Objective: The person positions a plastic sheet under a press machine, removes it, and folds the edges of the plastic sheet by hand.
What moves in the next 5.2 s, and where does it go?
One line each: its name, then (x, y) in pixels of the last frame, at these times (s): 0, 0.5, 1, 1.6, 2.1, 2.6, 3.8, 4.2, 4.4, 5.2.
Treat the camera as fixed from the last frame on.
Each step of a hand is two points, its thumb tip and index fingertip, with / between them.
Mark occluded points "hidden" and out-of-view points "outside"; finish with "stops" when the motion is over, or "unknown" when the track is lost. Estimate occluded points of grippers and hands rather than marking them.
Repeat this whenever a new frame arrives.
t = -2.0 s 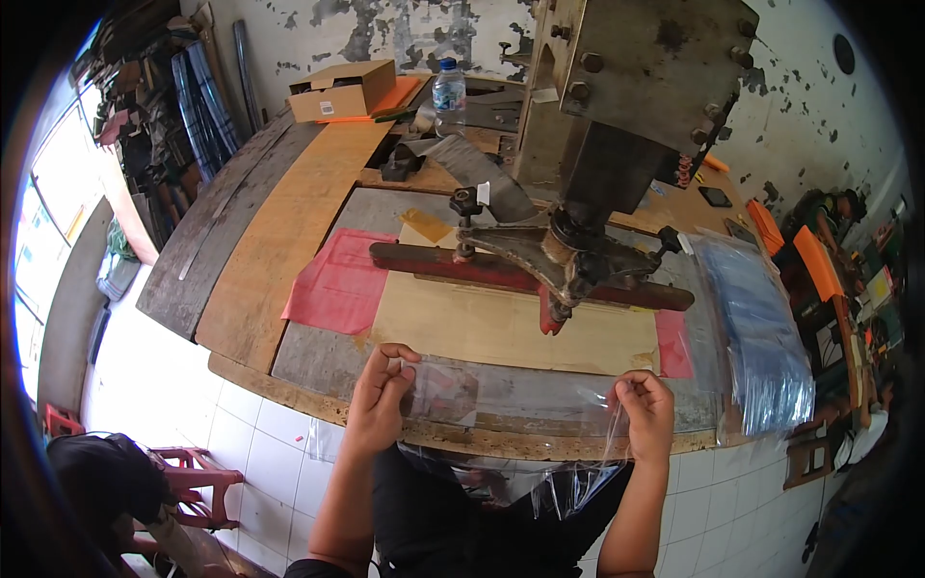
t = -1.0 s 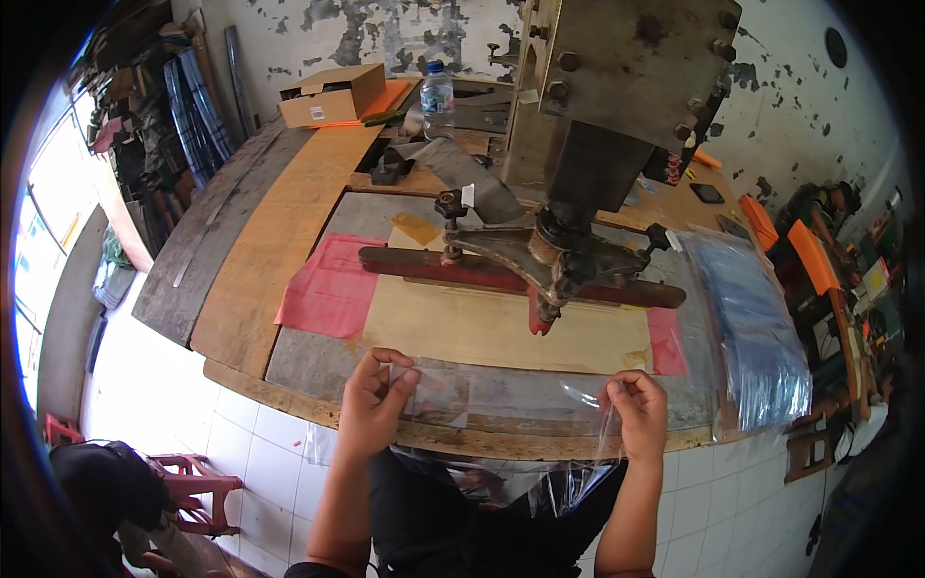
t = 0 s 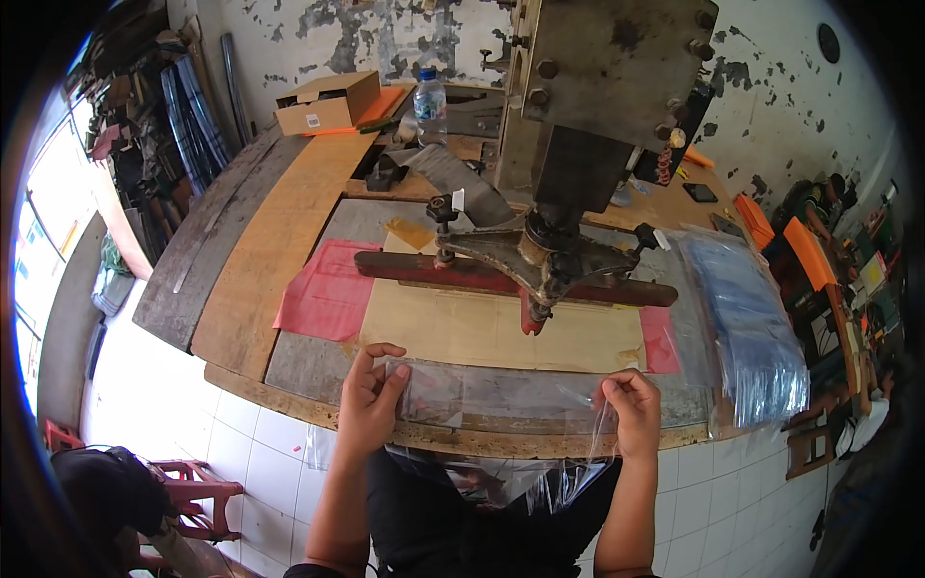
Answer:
clear plastic sheet: (499, 428) (500, 432) (499, 432) (498, 431) (499, 433) (511, 489) (512, 490) (511, 492) (513, 491) (506, 403)
left hand: (403, 368)/(399, 352) (401, 371)/(397, 352) (398, 370)/(396, 352) (398, 370)/(399, 354) (399, 375)/(395, 352) (515, 484)/(518, 447) (504, 480)/(501, 463) (498, 466)/(493, 465) (500, 469)/(492, 460) (344, 387)/(358, 384)
right hand: (606, 382)/(602, 385) (608, 383)/(604, 387) (609, 382)/(605, 389) (608, 381)/(605, 389) (606, 387)/(603, 390) (522, 472)/(531, 436) (525, 488)/(536, 460) (525, 490)/(539, 471) (532, 485)/(543, 466) (570, 502)/(581, 480)

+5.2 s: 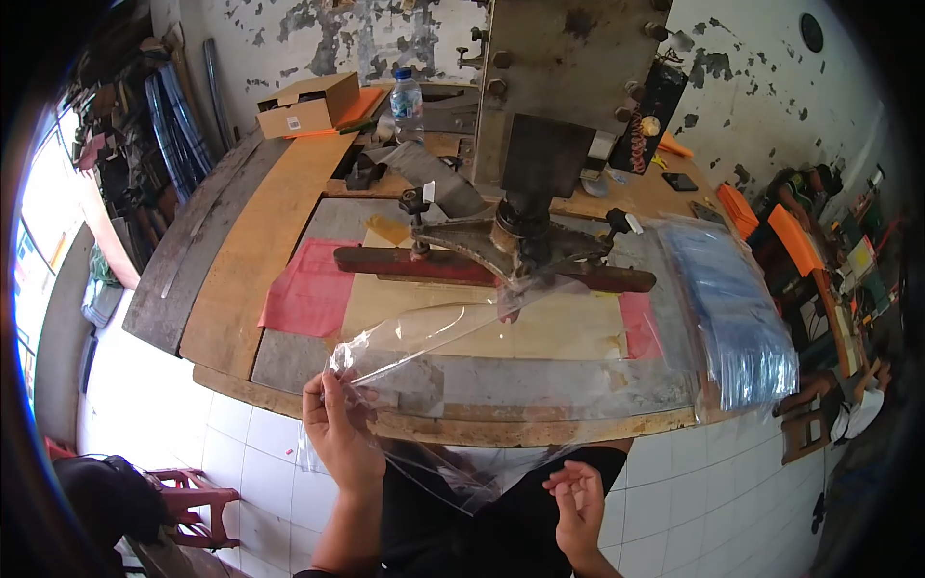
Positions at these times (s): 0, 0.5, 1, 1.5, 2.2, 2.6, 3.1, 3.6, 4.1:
clear plastic sheet: (484, 390) (493, 393) (509, 434) (519, 437) (561, 444) (560, 452) (560, 465) (554, 477) (547, 479)
left hand: (325, 378)/(338, 374) (326, 389)/(337, 386) (367, 404)/(378, 399) (429, 425)/(419, 392) (513, 451)/(490, 396) (524, 458)/(499, 399) (527, 458)/(500, 415) (524, 457)/(502, 411) (525, 464)/(508, 427)
right hand: (555, 489)/(566, 466) (569, 486)/(597, 452) (645, 488)/(604, 511) (561, 484)/(539, 432) (596, 473)/(551, 405) (609, 467)/(556, 396) (622, 448)/(562, 403) (606, 446)/(536, 418) (598, 459)/(554, 416)

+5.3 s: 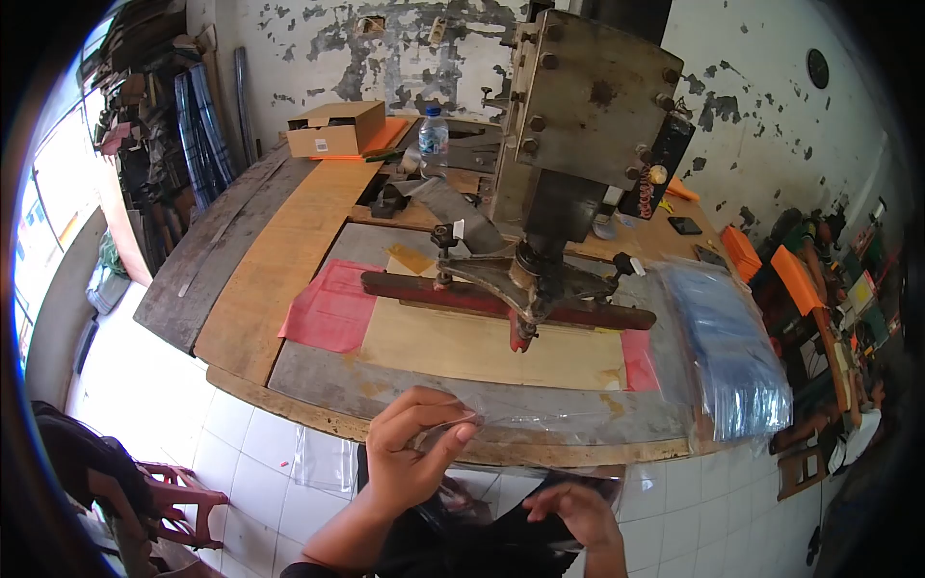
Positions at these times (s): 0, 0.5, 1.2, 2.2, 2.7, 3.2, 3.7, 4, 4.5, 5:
clear plastic sheet: (528, 470) (533, 503) (532, 507) (533, 481) (526, 470) (508, 442) stops
left hand: (472, 427)/(465, 415) (512, 472)/(511, 431) (524, 484)/(519, 460) (519, 452)/(518, 437) (482, 466)/(468, 447) (423, 374)/(415, 349) (423, 378)/(417, 354) stops
right hand: (569, 504)/(543, 500) (615, 529)/(630, 492) (549, 490)/(555, 470) (550, 450)/(555, 418) (585, 426)/(593, 402) (607, 397)/(617, 375) stops

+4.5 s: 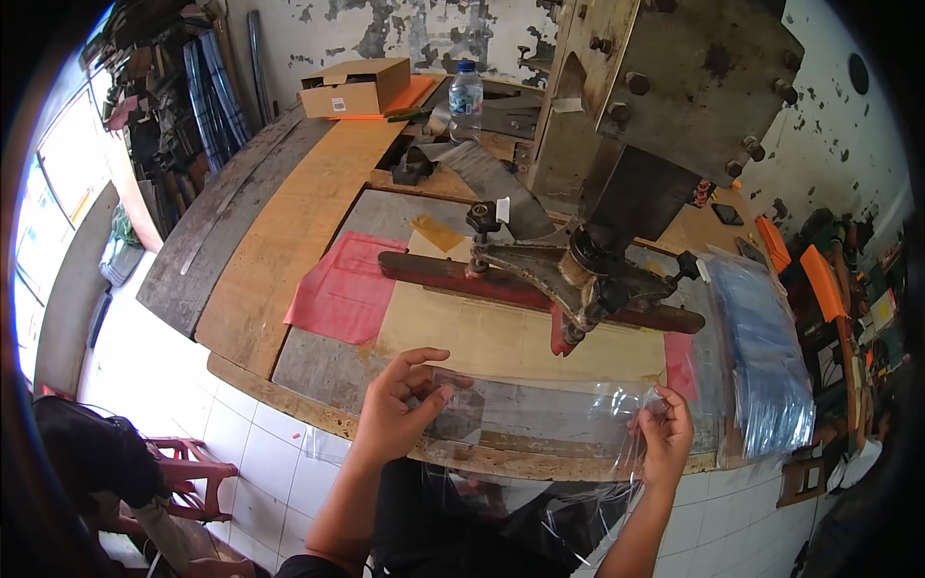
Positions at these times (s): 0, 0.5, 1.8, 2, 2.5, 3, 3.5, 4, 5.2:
clear plastic sheet: (535, 457) (533, 458) (533, 462) (530, 463) (632, 546) (736, 573) (723, 550) (690, 573) (531, 548)
left hand: (446, 393)/(442, 356) (441, 387)/(439, 353) (440, 382)/(442, 352) (439, 382)/(439, 350) outside/(521, 535) (611, 546)/(640, 488) (550, 463)/(607, 420) (572, 489)/(644, 526) (552, 556)/(552, 547)
right hand: (643, 413)/(655, 390) (644, 416)/(657, 393) (642, 419)/(655, 395) (642, 419)/(653, 390) (764, 502)/(769, 489) unknown

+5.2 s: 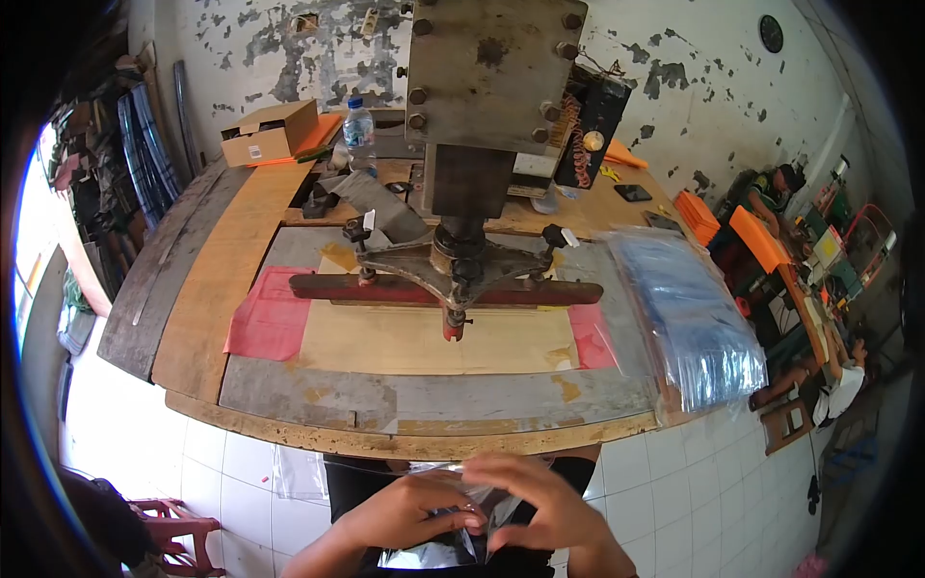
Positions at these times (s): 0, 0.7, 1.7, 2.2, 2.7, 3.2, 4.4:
clear plastic sheet: (455, 517) (447, 506) (438, 514) (459, 496) (466, 476) (449, 432) (447, 425)
left hand: (476, 524)/(477, 516) (432, 513)/(430, 517) (457, 485)/(468, 477) (455, 483)/(457, 462) (383, 463)/(370, 455) (347, 377)/(339, 351) (360, 389)/(352, 357)
right hand: (491, 528)/(477, 461) (514, 382)/(525, 342) (470, 494)/(475, 458) (485, 467)/(484, 444) (541, 428)/(540, 419) (556, 358)/(554, 356) (551, 358)/(543, 355)

